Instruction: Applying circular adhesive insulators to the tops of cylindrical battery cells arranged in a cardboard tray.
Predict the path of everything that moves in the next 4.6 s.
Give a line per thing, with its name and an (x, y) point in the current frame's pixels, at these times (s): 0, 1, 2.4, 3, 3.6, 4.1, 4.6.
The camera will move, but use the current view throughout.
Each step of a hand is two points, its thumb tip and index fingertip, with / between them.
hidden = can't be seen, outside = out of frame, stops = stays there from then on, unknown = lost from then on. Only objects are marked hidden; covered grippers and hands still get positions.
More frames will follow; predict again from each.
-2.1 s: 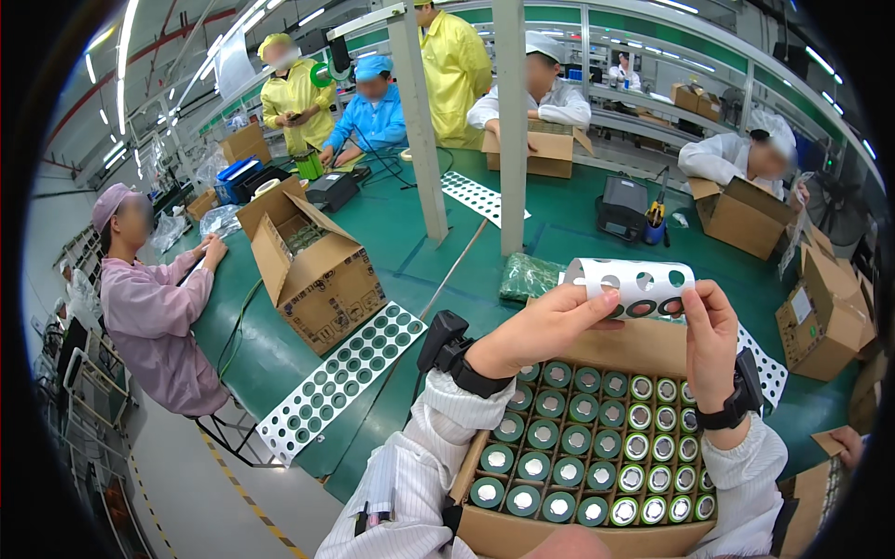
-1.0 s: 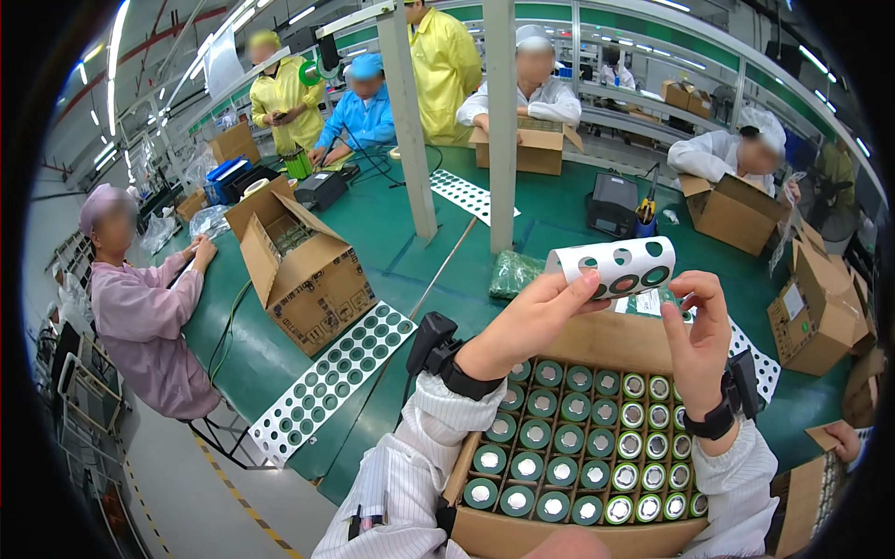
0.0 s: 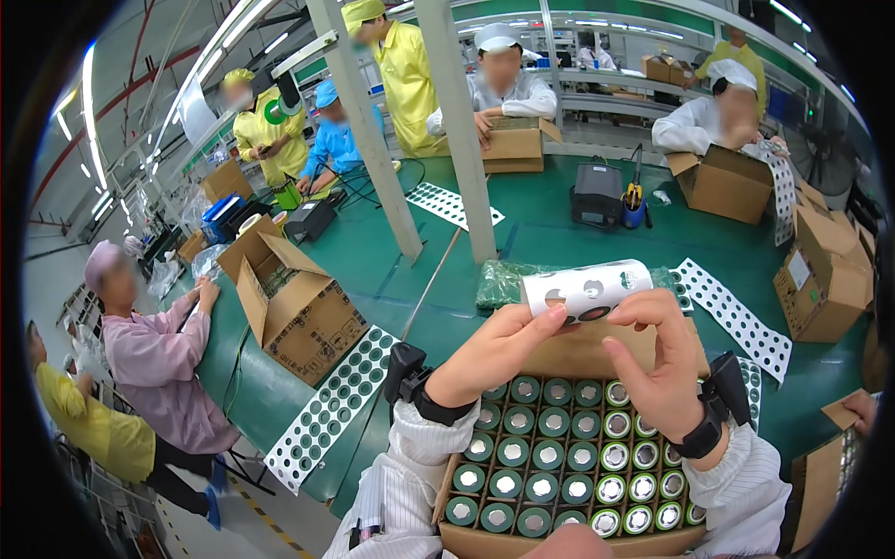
left hand: (558, 308)/(581, 303) (576, 306)/(596, 304) (585, 305)/(606, 299) (585, 305)/(604, 309) (583, 307)/(598, 317) (581, 309)/(596, 316) (580, 311)/(592, 327)

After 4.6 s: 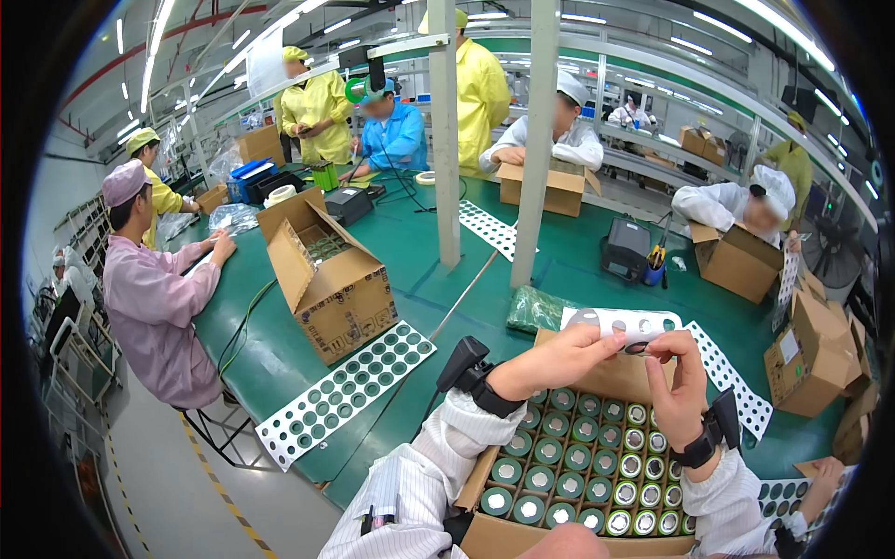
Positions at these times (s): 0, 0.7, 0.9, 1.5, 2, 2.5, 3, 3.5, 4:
left hand: (621, 338)/(621, 355) (621, 341)/(626, 352) (616, 342)/(627, 346) (613, 337)/(623, 340) (616, 336)/(627, 338) (612, 329)/(626, 333) (608, 321)/(623, 326) (606, 320)/(625, 328) (599, 317)/(612, 322)
right hand: (650, 363)/(655, 349) (650, 364)/(656, 350) (645, 363)/(650, 346) (650, 361)/(656, 344) (649, 360)/(656, 343) (661, 343)/(664, 330) (661, 343)/(665, 329) (663, 348)/(666, 338) (681, 370)/(682, 356)

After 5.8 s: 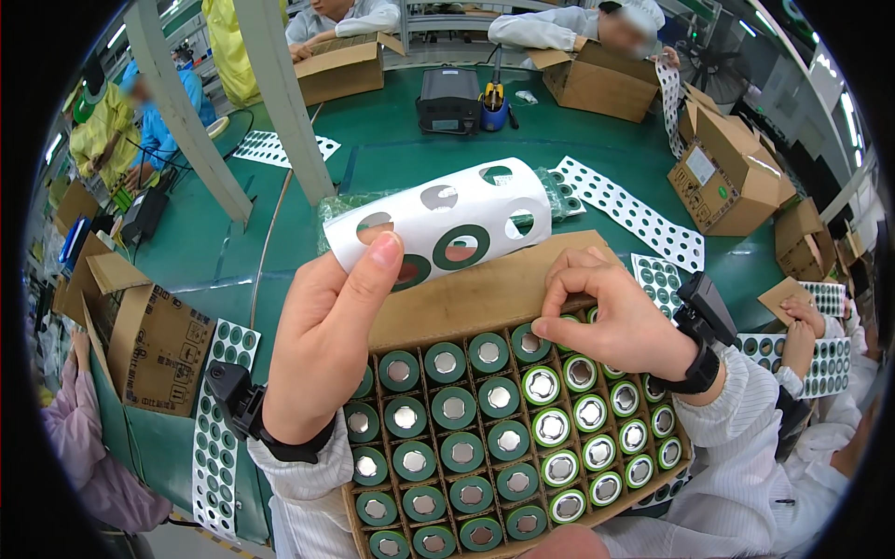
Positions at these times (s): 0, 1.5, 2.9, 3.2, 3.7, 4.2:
left hand: (382, 236)/(429, 228) (374, 239)/(415, 227) (390, 241)/(425, 238) (389, 241)/(433, 240) (393, 239)/(433, 238) (403, 233)/(447, 224)
right hand: (542, 332)/(561, 325) (539, 331)/(557, 324) (589, 352)/(576, 341) (571, 361)/(561, 346) (571, 358)/(550, 357) (554, 289)/(546, 269)

